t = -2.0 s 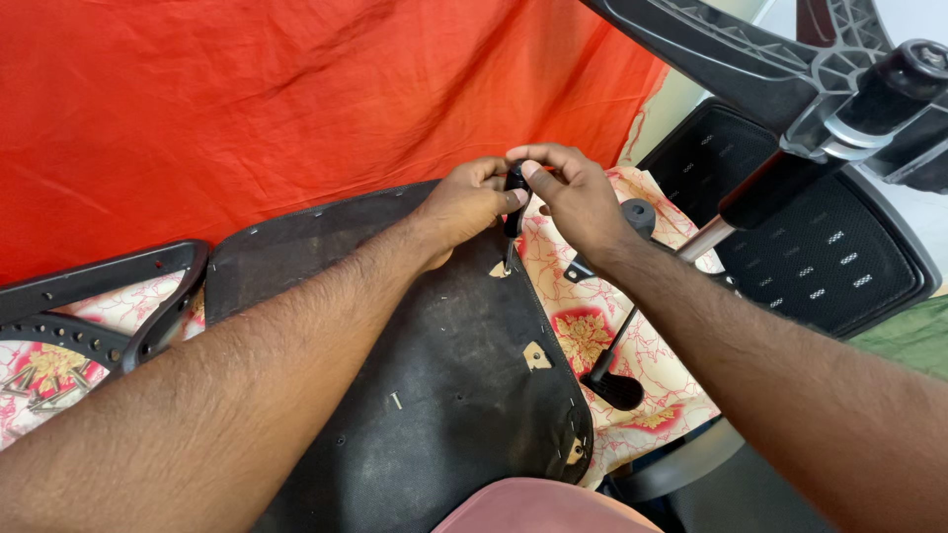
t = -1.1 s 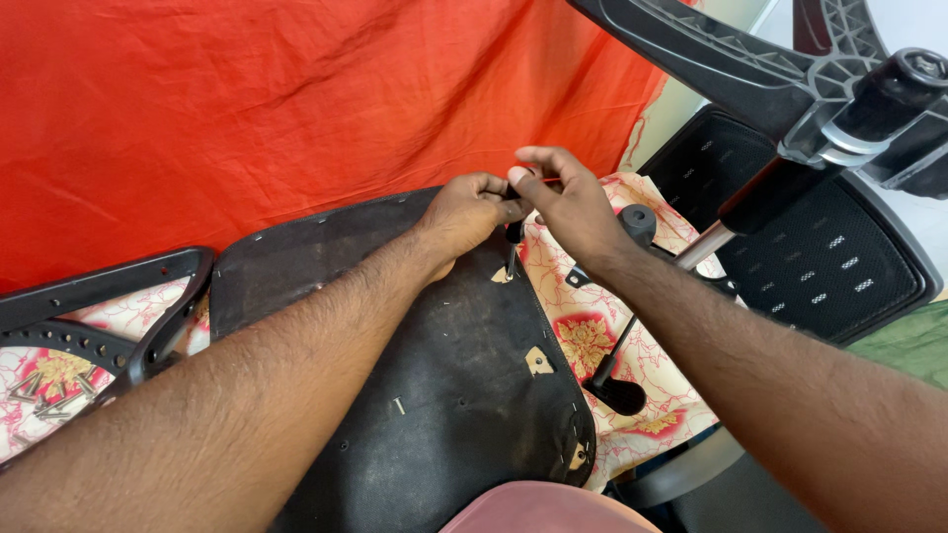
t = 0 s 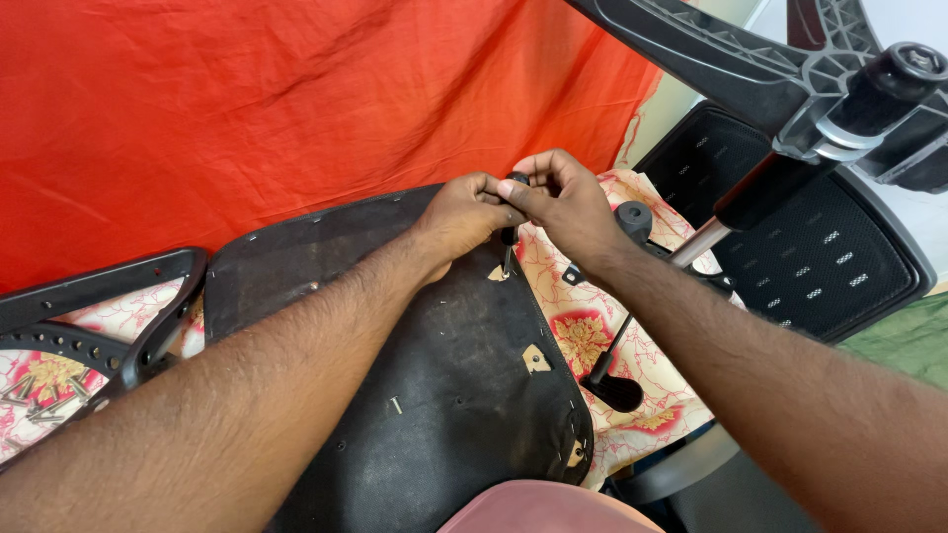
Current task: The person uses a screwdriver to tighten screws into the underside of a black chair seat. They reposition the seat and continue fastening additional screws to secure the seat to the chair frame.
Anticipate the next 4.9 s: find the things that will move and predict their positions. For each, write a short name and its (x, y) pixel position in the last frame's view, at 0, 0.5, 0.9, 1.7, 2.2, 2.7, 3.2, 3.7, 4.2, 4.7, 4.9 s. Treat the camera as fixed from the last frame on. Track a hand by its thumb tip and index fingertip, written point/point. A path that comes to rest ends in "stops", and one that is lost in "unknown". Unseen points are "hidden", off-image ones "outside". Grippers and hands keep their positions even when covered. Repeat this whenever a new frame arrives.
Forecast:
left hand: (520, 214)/(514, 202) (521, 209)/(518, 195) (528, 207)/(522, 187) (521, 213)/(515, 201) (520, 204)/(518, 194) (524, 205)/(525, 190) (519, 210)/(513, 194) (523, 199)/(528, 188) (523, 211)/(514, 193) stops
right hand: (506, 183)/(512, 173) (515, 179)/(521, 163) (517, 181)/(522, 162) (508, 180)/(518, 170) (513, 177)/(513, 160) (517, 179)/(509, 171) (506, 180)/(509, 163) (525, 172)/(507, 168) (519, 179)/(511, 172) (507, 189)/(517, 173) (506, 189)/(512, 176)

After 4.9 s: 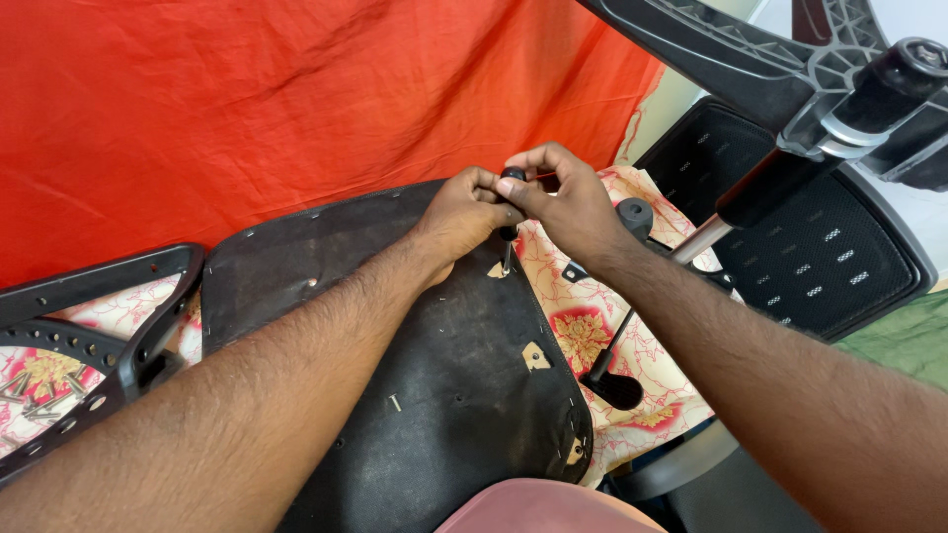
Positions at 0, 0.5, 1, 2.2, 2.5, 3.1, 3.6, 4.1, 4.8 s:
left hand: (520, 212)/(509, 192) (512, 204)/(511, 184) (516, 194)/(521, 181) (524, 203)/(520, 188) (523, 190)/(525, 177) (525, 201)/(511, 188) (523, 201)/(518, 186) (526, 191)/(526, 176) (526, 190)/(529, 175)
right hand: (506, 185)/(512, 172) (509, 179)/(513, 160) (520, 174)/(503, 165) (512, 171)/(526, 164) (527, 159)/(512, 162) (514, 170)/(517, 163) (514, 165)/(527, 156) (529, 158)/(509, 163) (530, 162)/(509, 163)

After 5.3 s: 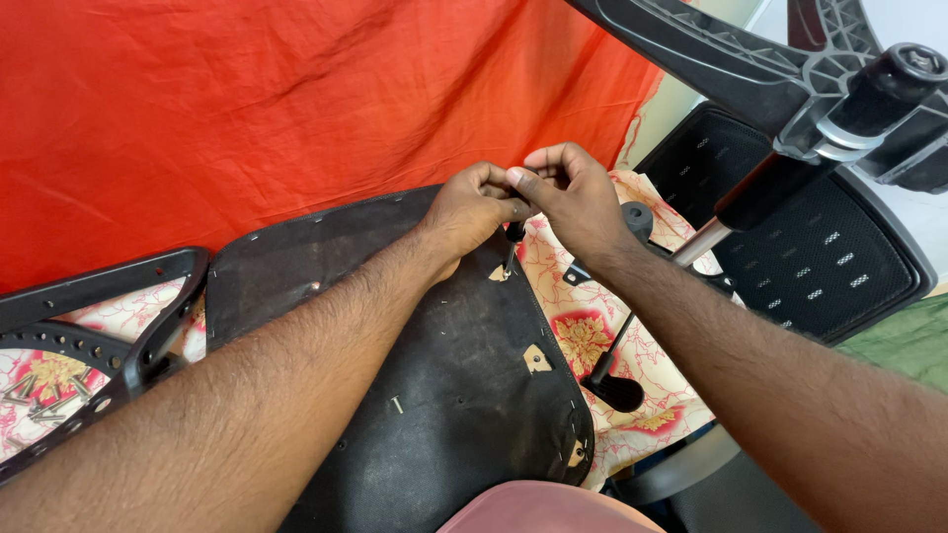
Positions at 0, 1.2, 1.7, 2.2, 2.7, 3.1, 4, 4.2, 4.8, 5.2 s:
left hand: (529, 207)/(519, 191) (533, 198)/(537, 178) (529, 209)/(525, 187) (528, 200)/(522, 186) (531, 199)/(521, 180) (526, 197)/(521, 184) (524, 200)/(525, 183) (520, 207)/(520, 184) (521, 203)/(517, 186) (524, 199)/(520, 176)

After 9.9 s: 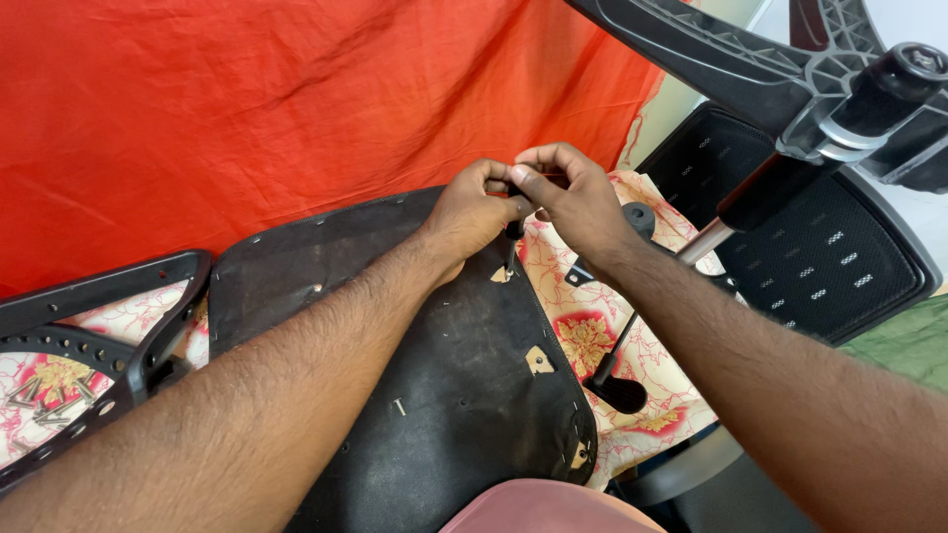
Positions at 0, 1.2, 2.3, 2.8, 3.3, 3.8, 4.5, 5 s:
right hand: (519, 169)/(516, 165) (510, 179)/(518, 161) (526, 161)/(519, 154) (523, 167)/(518, 145) (514, 176)/(507, 168) (531, 165)/(522, 160) (516, 174)/(511, 160) (535, 163)/(527, 153)

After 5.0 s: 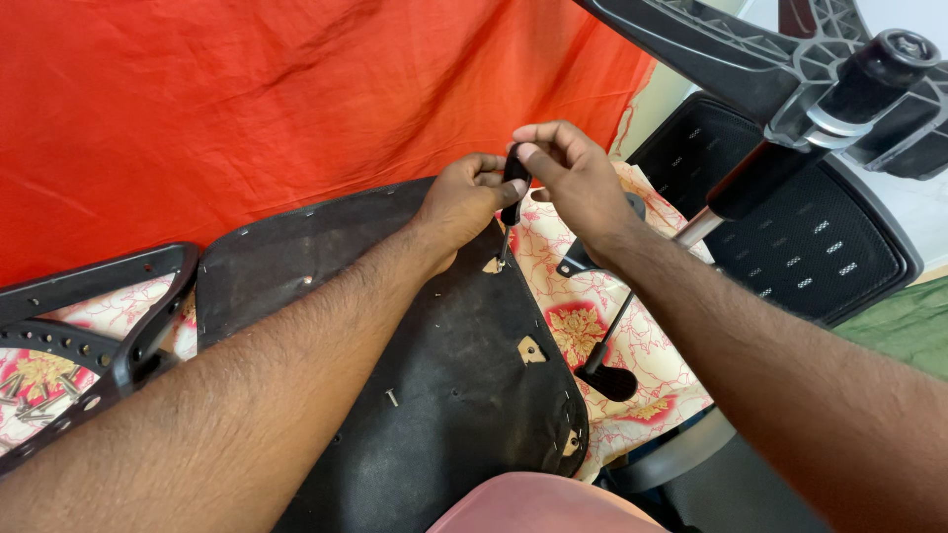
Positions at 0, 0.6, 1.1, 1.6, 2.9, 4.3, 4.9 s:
black-handled screwdriver: (511, 210) (510, 211) (513, 210) (512, 215) (511, 215) (540, 211) (547, 211)
left hand: (522, 188)/(514, 172) (523, 183)/(512, 168) (525, 185)/(515, 162) (529, 196)/(509, 172) (523, 197)/(513, 170) (495, 283)/(493, 264) (498, 277)/(496, 269)
right hand: (528, 153)/(520, 143) (528, 154)/(519, 143) (529, 151)/(522, 135) (518, 162)/(513, 150) (513, 163)/(515, 148) (583, 162)/(579, 139) (590, 160)/(589, 145)

